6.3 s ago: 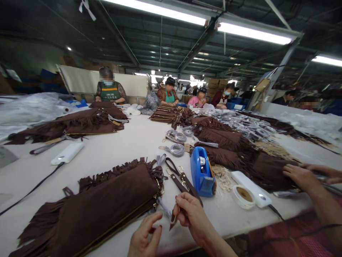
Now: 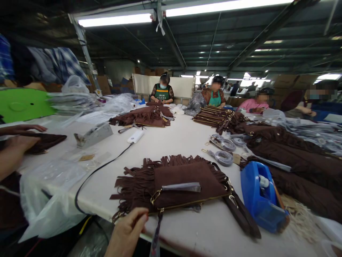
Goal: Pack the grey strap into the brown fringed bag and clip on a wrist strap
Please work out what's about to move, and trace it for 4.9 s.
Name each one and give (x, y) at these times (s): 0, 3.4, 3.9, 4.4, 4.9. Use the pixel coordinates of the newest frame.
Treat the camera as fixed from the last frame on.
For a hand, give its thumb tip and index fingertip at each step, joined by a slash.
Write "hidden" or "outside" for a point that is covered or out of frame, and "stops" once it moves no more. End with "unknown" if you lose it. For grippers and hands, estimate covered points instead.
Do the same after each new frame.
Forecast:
grey wrist strap with gold clasp: (179, 188) (144, 179) stops
left hand: (147, 217)/(150, 218) (153, 203)/(153, 200) (160, 222)/(161, 232) (158, 221)/(158, 234) (152, 211)/(155, 211)

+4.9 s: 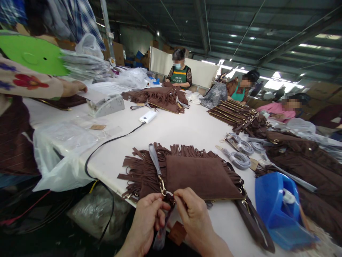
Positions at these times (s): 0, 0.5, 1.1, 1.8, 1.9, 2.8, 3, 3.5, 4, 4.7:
brown paper hang tag with string: (177, 233) (175, 229) (176, 228) (175, 225) (175, 226) (175, 226) (175, 228) (174, 230) (171, 229) (168, 228)
left hand: (164, 198)/(165, 197) (164, 195)/(166, 192) (165, 191)/(166, 191) (163, 189)/(165, 191) (163, 190)/(165, 191) (162, 191)/(165, 191) (162, 191)/(165, 192) (160, 191)/(163, 195) (143, 203)/(145, 206) (151, 206)/(154, 194)
right hand: (178, 197)/(173, 201) (172, 193)/(170, 197) (173, 189)/(169, 193) (169, 189)/(169, 193) (171, 189)/(170, 194) (171, 190)/(169, 194) (171, 190)/(168, 194) (170, 191)/(167, 195) (165, 199)/(157, 198) (161, 198)/(158, 202)

